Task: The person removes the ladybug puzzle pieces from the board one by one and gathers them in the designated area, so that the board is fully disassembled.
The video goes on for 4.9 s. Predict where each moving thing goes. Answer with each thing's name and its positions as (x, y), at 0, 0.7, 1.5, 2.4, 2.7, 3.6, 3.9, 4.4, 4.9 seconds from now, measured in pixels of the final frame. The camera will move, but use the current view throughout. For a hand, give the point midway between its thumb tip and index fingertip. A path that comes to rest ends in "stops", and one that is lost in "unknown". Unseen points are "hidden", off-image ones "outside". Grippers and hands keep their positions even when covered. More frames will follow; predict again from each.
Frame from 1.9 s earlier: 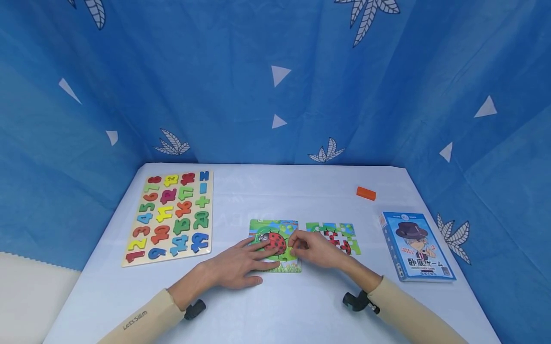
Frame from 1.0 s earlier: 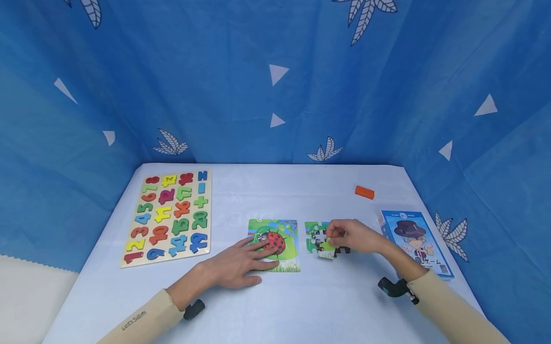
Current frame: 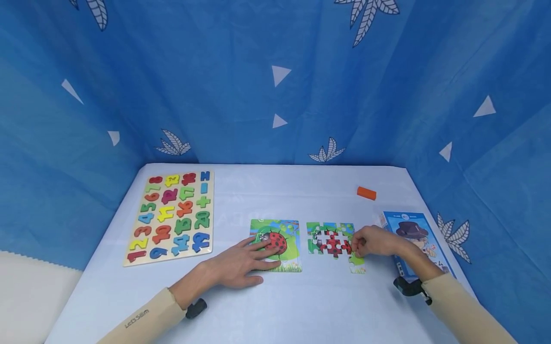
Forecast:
right hand: (356, 256) (355, 258) (355, 258) (297, 252) (280, 261) (278, 261) (279, 260) (275, 266) (274, 266)

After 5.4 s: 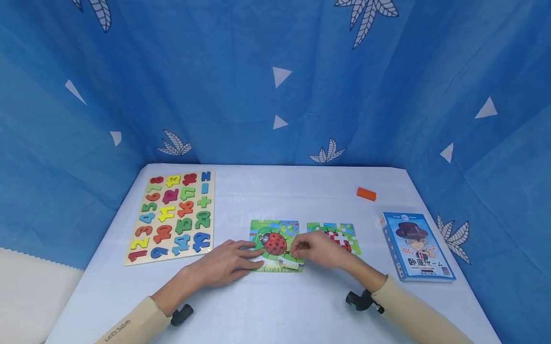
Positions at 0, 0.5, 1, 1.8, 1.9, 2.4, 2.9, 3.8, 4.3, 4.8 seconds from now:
grass edge jigsaw piece: (290, 262) (324, 255) (333, 266) (337, 268) (337, 268) (337, 268) stops
right hand: (293, 258) (324, 251) (333, 263) (337, 263) (337, 263) (336, 262) (335, 263) (296, 255) (266, 259) (260, 259)

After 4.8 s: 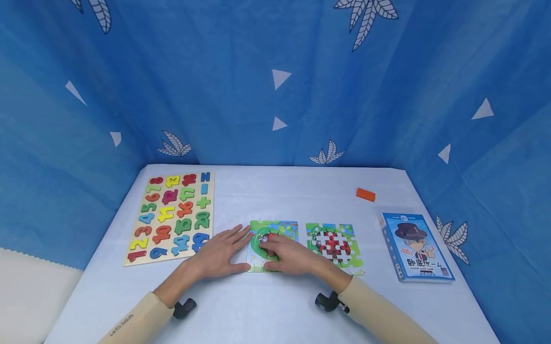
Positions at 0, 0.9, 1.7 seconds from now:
green and white corner jigsaw piece: (257, 265) (259, 260) (279, 254)
right hand: (260, 260) (260, 252) (279, 247)

